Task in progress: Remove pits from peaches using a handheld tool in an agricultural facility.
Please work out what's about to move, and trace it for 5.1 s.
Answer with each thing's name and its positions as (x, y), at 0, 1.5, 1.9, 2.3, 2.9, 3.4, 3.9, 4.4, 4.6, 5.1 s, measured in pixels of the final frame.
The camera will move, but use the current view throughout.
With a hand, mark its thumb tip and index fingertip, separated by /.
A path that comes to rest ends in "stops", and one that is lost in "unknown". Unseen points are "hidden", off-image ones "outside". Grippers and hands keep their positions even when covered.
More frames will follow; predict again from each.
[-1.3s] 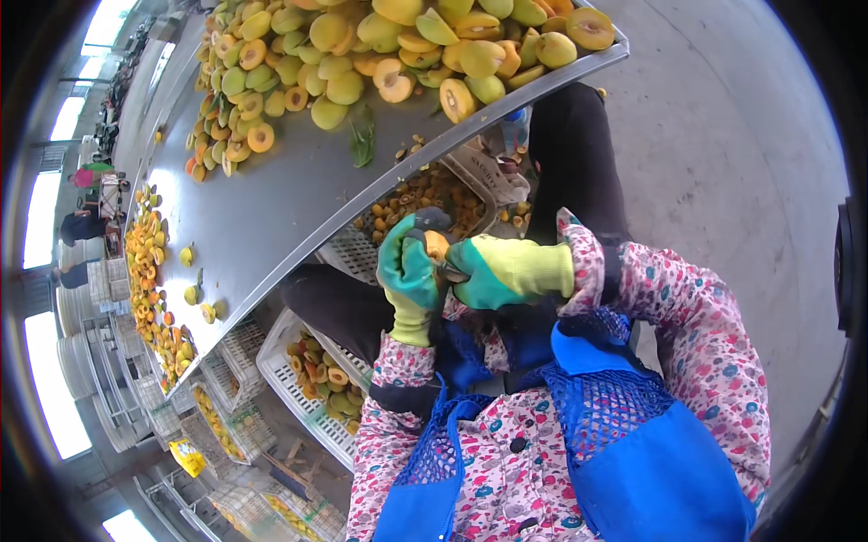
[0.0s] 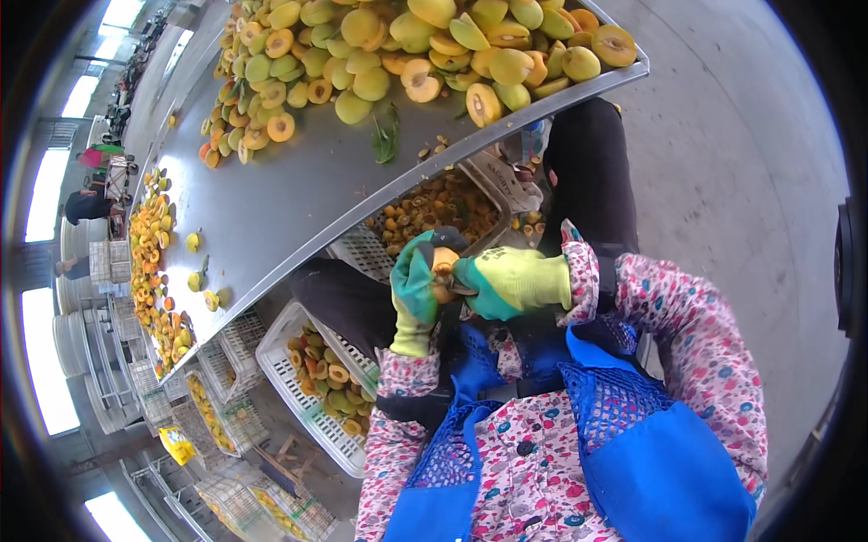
wooden-handled metal pitting tool: (461, 287) (471, 295) (467, 287) (446, 279) (475, 233) (469, 245) (476, 249) (415, 188) (410, 203) (421, 208)
yellow peach half: (443, 267) (449, 270) (443, 260) (410, 252) (393, 270) (323, 360) hidden hidden hidden hidden
yellow-green peach half: (353, 107) (353, 107) (353, 107) (353, 107) (353, 107) (353, 107) (347, 109) (337, 175) (367, 193) (377, 203)
left hand: (412, 248)/(433, 237) (419, 258)/(438, 244) (414, 254)/(424, 237) (391, 249)/(393, 238) (369, 275)/(374, 243) (310, 360)/(301, 354) (362, 124)/(338, 108) (329, 183)/(345, 166) (354, 198)/(362, 179) (370, 204)/(366, 189)
right hand: (475, 305)/(474, 293) (466, 321)/(479, 331) (453, 299)/(463, 318) (440, 282)/(432, 304) (454, 249)/(452, 260) (473, 272)/(476, 264) (475, 269)/(492, 269) (434, 212)/(431, 178) (426, 219)/(425, 190) (426, 224)/(431, 200)

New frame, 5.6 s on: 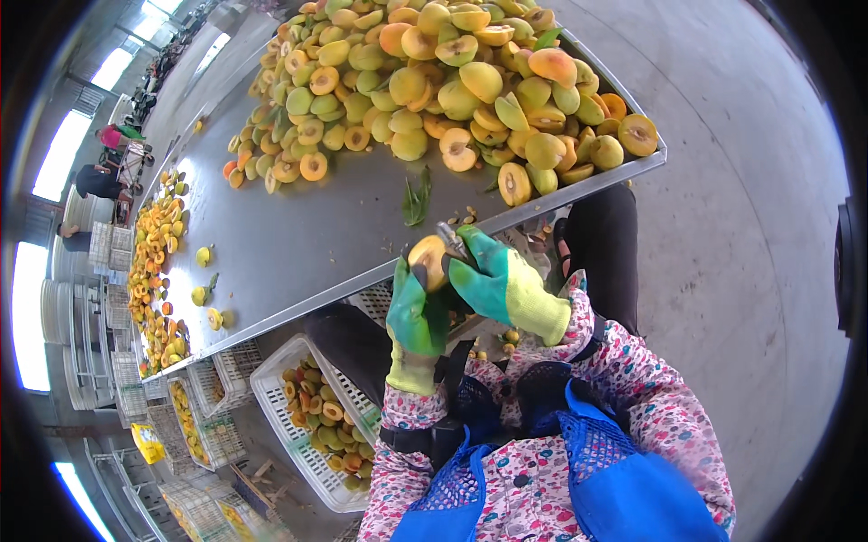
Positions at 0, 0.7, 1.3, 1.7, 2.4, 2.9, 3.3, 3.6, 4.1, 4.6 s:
wooden-handled metal pitting tool: (454, 244) (458, 303) (458, 307) (464, 303) (474, 302) (477, 309) (470, 322) (476, 296) hidden hidden
yellow-green peach half: (429, 262) (447, 292) (453, 290) (462, 282) (469, 302) (476, 292) (482, 282) (485, 276) hidden hidden
left hand: (435, 281)/(417, 254) (436, 289)/(416, 265) (442, 291)/(418, 271) (445, 277)/(428, 259) (478, 287)/(449, 260) (455, 295)/(451, 271) (454, 310)/(456, 279) (468, 280)/(457, 258) (453, 239)/(468, 249) (465, 275)/(454, 256)
right hand: (459, 265)/(463, 251) (472, 328)/(480, 309) (474, 333)/(478, 313) (472, 326)/(477, 312) (561, 291)/(569, 291) (484, 341)/(491, 321) (477, 344)/(481, 333) (485, 327)/(489, 310) (487, 314)/(488, 305) (483, 332)/(474, 326)

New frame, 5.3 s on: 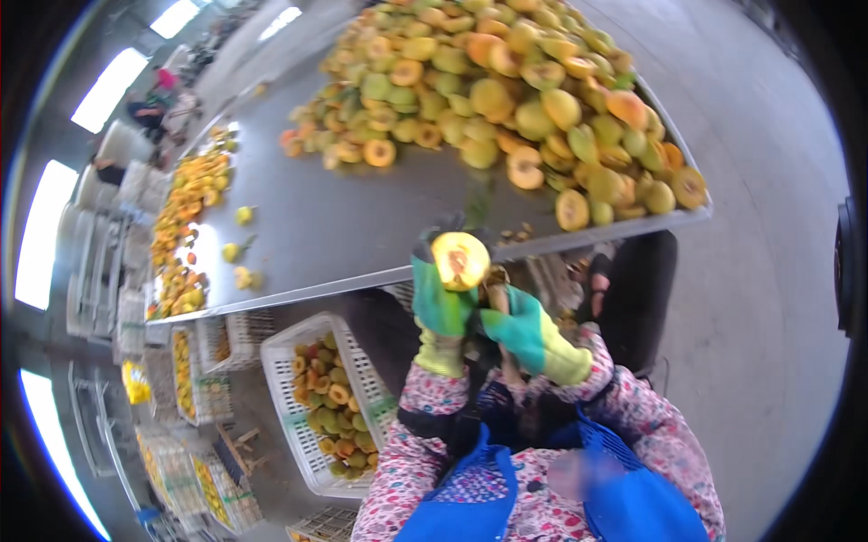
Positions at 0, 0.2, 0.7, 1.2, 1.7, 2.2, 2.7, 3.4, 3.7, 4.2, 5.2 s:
wooden-handled metal pitting tool: (500, 309) (526, 283) (508, 303) (493, 320) (494, 320) hidden hidden (518, 330) (520, 338) (529, 349) (521, 354)
yellow-green peach half: (460, 260) (492, 263) (474, 283) (484, 310) (475, 312) (501, 311) (504, 313) (508, 315) (518, 320) (524, 331) (521, 332)
left hand: (467, 264)/(451, 237) (490, 279)/(479, 245) (488, 290)/(459, 259) (466, 286)/(474, 273) (449, 292)/(469, 275) (490, 312)/(477, 285) (509, 311)/(514, 289) (516, 297)/(522, 290) (513, 288)/(533, 293) (524, 302)/(540, 302) (515, 318)/(530, 307)
right hand: (491, 320)/(488, 314) (513, 300)/(506, 293) (507, 326)/(510, 291) (504, 345)/(510, 326) (501, 344)/(509, 331) (510, 350)/(512, 340) (513, 364)/(519, 356) (517, 364)/(525, 370) (523, 362)/(530, 351) (533, 375)/(535, 375) (529, 391)/(534, 380)

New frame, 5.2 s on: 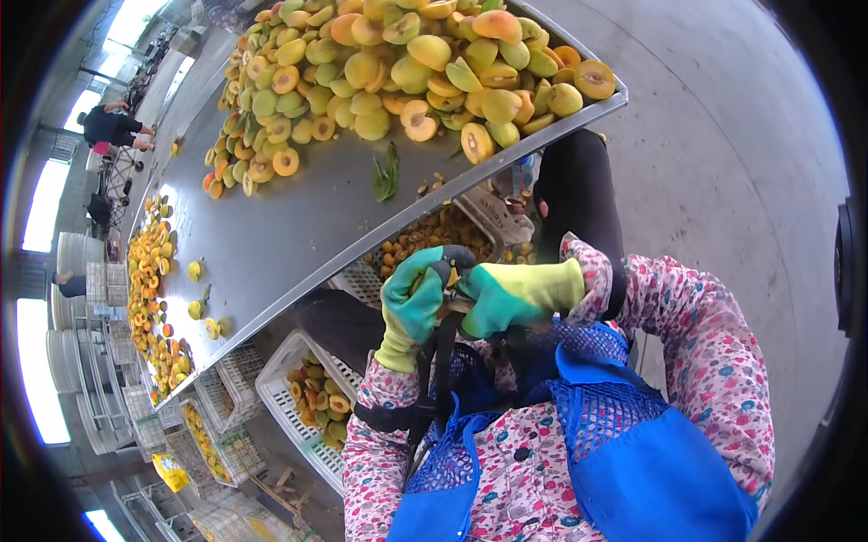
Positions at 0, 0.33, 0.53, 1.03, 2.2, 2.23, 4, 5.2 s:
wooden-handled metal pitting tool: (458, 304) (446, 286) (451, 283) (414, 310) (447, 279) (449, 273) (452, 270) (443, 308)
yellow-green peach half: (449, 282) (424, 261) (379, 282) (376, 305) hidden hidden hidden hidden
yellow peach half: (285, 163) (285, 163) (285, 163) (285, 163) (298, 200) (300, 207) (442, 245) (428, 287)
left hand: (438, 271)/(447, 254) (397, 258)/(399, 238) (387, 275)/(363, 250) (362, 296)/(360, 279) (318, 197)/(304, 188) (317, 204)/(308, 191) (439, 241)/(435, 224) (404, 272)/(418, 255)
right hand: (482, 337)/(483, 325) (438, 301)/(450, 315) (433, 291)/(434, 313) (427, 335)/(438, 325) (451, 297)/(455, 289) (455, 294)/(459, 285) (454, 293)/(459, 304) (430, 309)/(449, 333)

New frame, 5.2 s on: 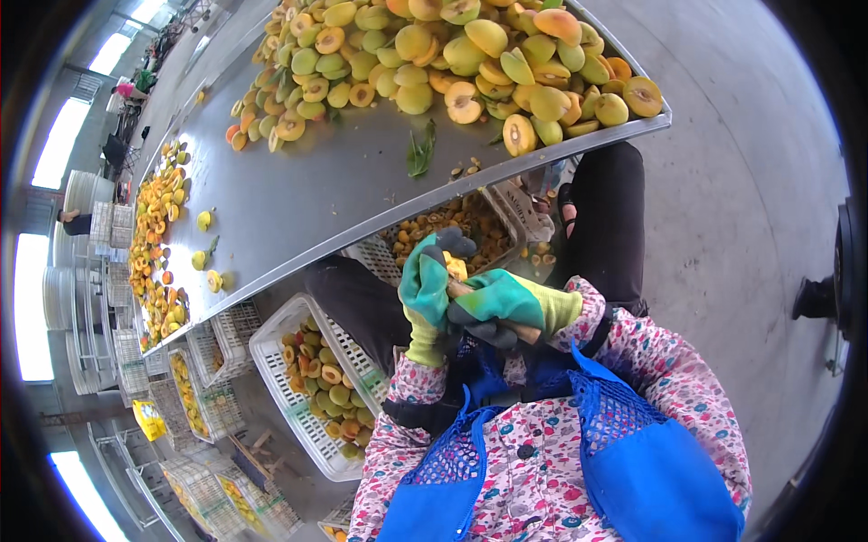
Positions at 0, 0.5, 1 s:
wooden-handled metal pitting tool: (468, 294) (470, 266) (469, 261)
yellow peach half: (454, 270) (388, 282) hidden
left hand: (432, 251)/(447, 236) (384, 271)/(373, 247) (285, 317)/(280, 313)
right hand: (455, 292)/(469, 320) (468, 282)/(479, 281) (469, 278)/(479, 284)

